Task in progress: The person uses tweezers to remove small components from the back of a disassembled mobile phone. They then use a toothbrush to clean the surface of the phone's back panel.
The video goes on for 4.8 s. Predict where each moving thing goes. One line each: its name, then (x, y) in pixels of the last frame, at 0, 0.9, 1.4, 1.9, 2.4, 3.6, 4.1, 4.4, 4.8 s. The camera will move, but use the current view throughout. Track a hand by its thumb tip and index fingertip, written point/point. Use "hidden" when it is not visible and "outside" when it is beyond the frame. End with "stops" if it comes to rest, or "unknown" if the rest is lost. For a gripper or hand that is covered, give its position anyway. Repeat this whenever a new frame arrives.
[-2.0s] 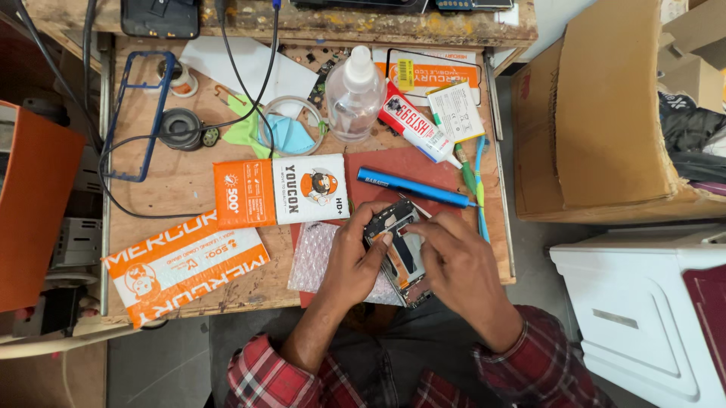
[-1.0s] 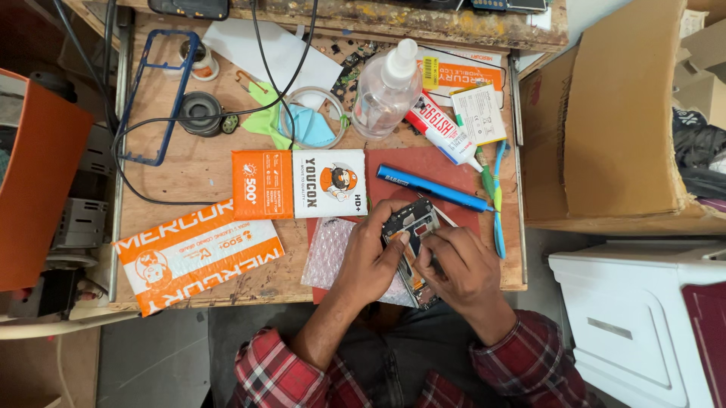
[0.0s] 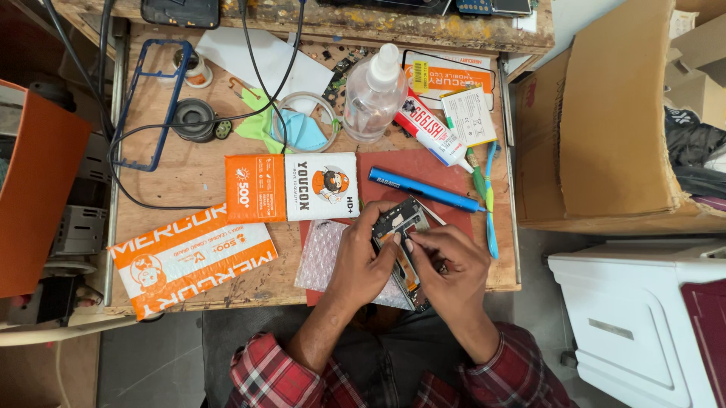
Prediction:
right hand: (412, 241)/(413, 232) (411, 241)/(413, 237) (413, 251)/(417, 252) (414, 245)/(415, 229) (409, 237)/(415, 232) (411, 241)/(415, 235) (424, 244)/(426, 232) (417, 244)/(418, 235) (413, 245)/(415, 239)

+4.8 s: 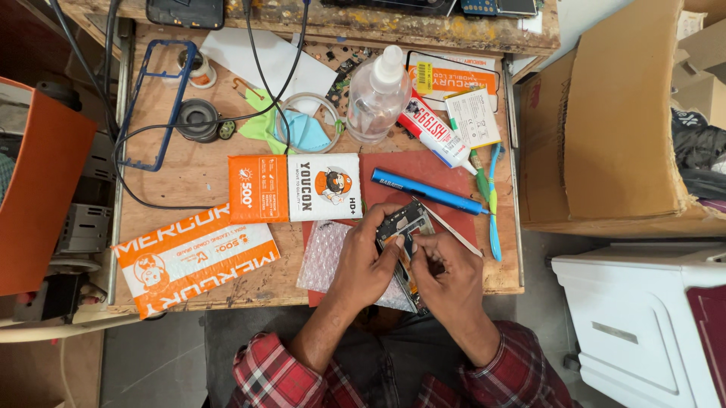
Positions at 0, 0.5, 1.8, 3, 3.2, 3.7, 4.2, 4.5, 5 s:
right hand: (416, 247)/(418, 241) (415, 247)/(417, 241) (418, 257)/(424, 258) (424, 248)/(420, 243) (422, 248)/(422, 246) (429, 256)/(425, 254) (443, 249)/(435, 235) (413, 251)/(414, 231) (425, 240)/(429, 230)

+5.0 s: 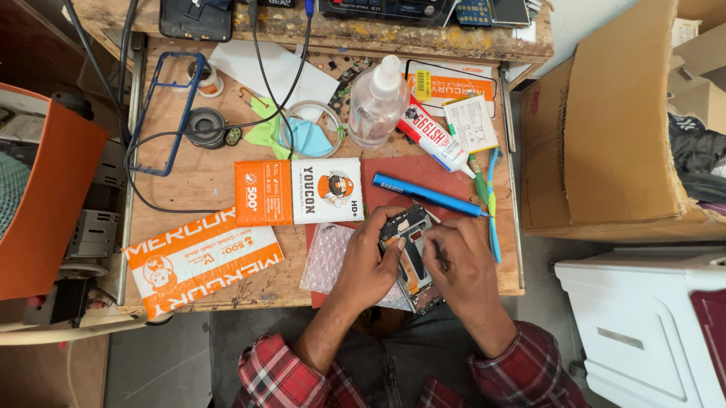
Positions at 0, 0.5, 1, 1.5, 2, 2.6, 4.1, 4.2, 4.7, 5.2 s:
right hand: (426, 242)/(430, 232) (417, 250)/(419, 237) (411, 249)/(415, 241) (429, 238)/(432, 231) (512, 217)/(514, 207) (433, 242)/(435, 236) (427, 243)/(430, 239) (426, 243)/(429, 239) (428, 249)/(428, 248) (429, 240)/(427, 237)

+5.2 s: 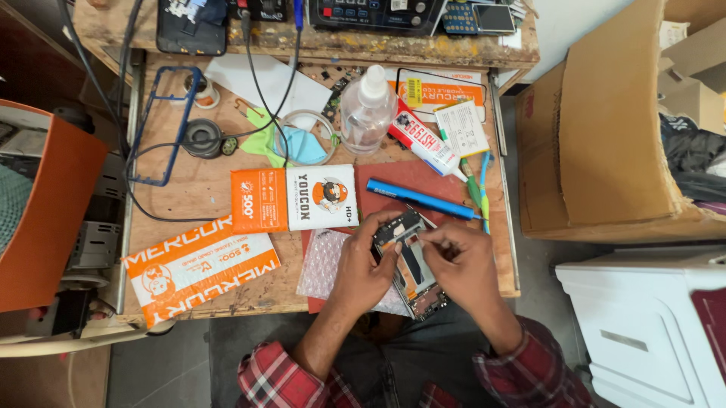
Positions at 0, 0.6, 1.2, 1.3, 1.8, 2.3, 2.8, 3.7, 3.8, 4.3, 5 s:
right hand: (424, 242)/(422, 239) (416, 242)/(421, 230) (420, 241)/(426, 233) (419, 247)/(423, 240) (445, 244)/(443, 219) (425, 246)/(424, 234) (421, 245)/(422, 239) (417, 243)/(423, 229) (415, 241)/(422, 228) (413, 243)/(422, 242) (444, 219)/(449, 214)

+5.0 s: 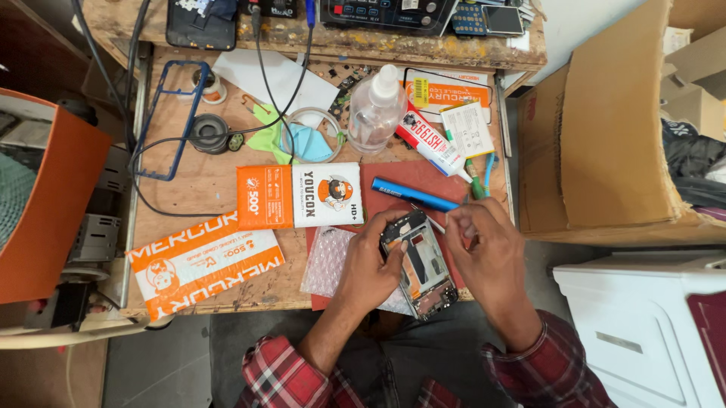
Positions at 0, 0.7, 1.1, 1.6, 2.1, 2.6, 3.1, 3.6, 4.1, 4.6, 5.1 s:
disassembled phone frame: (419, 264) (423, 252) (431, 256) (422, 282) (417, 287) (409, 266) (402, 258) (403, 260) (403, 259) (404, 271) (382, 276)
metal tweezers: (439, 228) (439, 228) (439, 228) (439, 228) (439, 228) (439, 228) (439, 228) (445, 231) (445, 230) (448, 230) (463, 242)
left hand: (400, 244)/(404, 215) (412, 240)/(410, 211) (424, 254)/(424, 208) (414, 251)/(404, 257) (413, 280)/(410, 256) (400, 273)/(397, 223) (399, 265)/(384, 219) (387, 240)/(378, 225) (386, 242)/(374, 237) (389, 255)/(374, 250) (370, 250)/(359, 239)
right hand: (451, 220)/(456, 215) (439, 256)/(442, 236) (455, 246)/(451, 242) (446, 279)/(440, 266) (449, 285)/(446, 273) (512, 260)/(514, 258) (464, 251)/(475, 258) (466, 238)/(466, 230) (448, 251)/(447, 240) (453, 238)/(458, 231) (466, 253)/(457, 217)

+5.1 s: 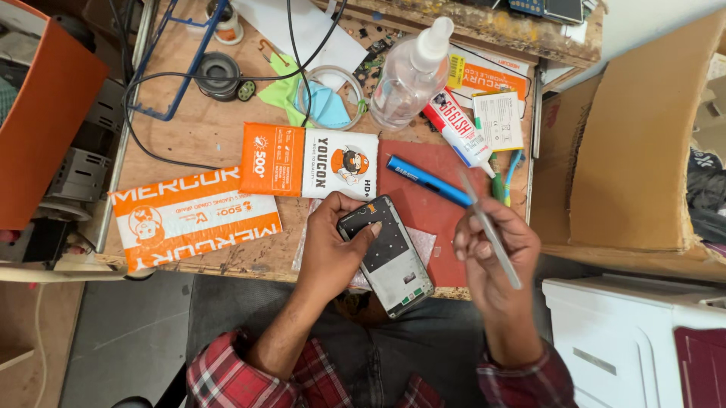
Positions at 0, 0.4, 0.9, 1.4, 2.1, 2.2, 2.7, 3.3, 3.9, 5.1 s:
metal tweezers: (490, 231) (426, 234) (410, 242) (419, 236) (419, 230) (419, 230) (424, 232) (408, 247) (426, 240) (413, 235)
left hand: (377, 227)/(367, 214) (373, 227)/(362, 215) (374, 229)/(364, 215) (376, 229)/(366, 213) (379, 228)/(368, 214) (380, 229)/(368, 214) (380, 229)/(369, 216) (369, 229)/(368, 213) (345, 222)/(364, 210) (312, 191)/(393, 190)
right hand: (483, 243)/(479, 204) (408, 229)/(410, 216) (386, 238)/(391, 229) (390, 234)/(393, 226) (390, 230)/(390, 219) (389, 231)/(388, 222) (391, 226)/(392, 221) (375, 235)/(377, 231) (380, 231)/(384, 220) (367, 221)/(374, 220)

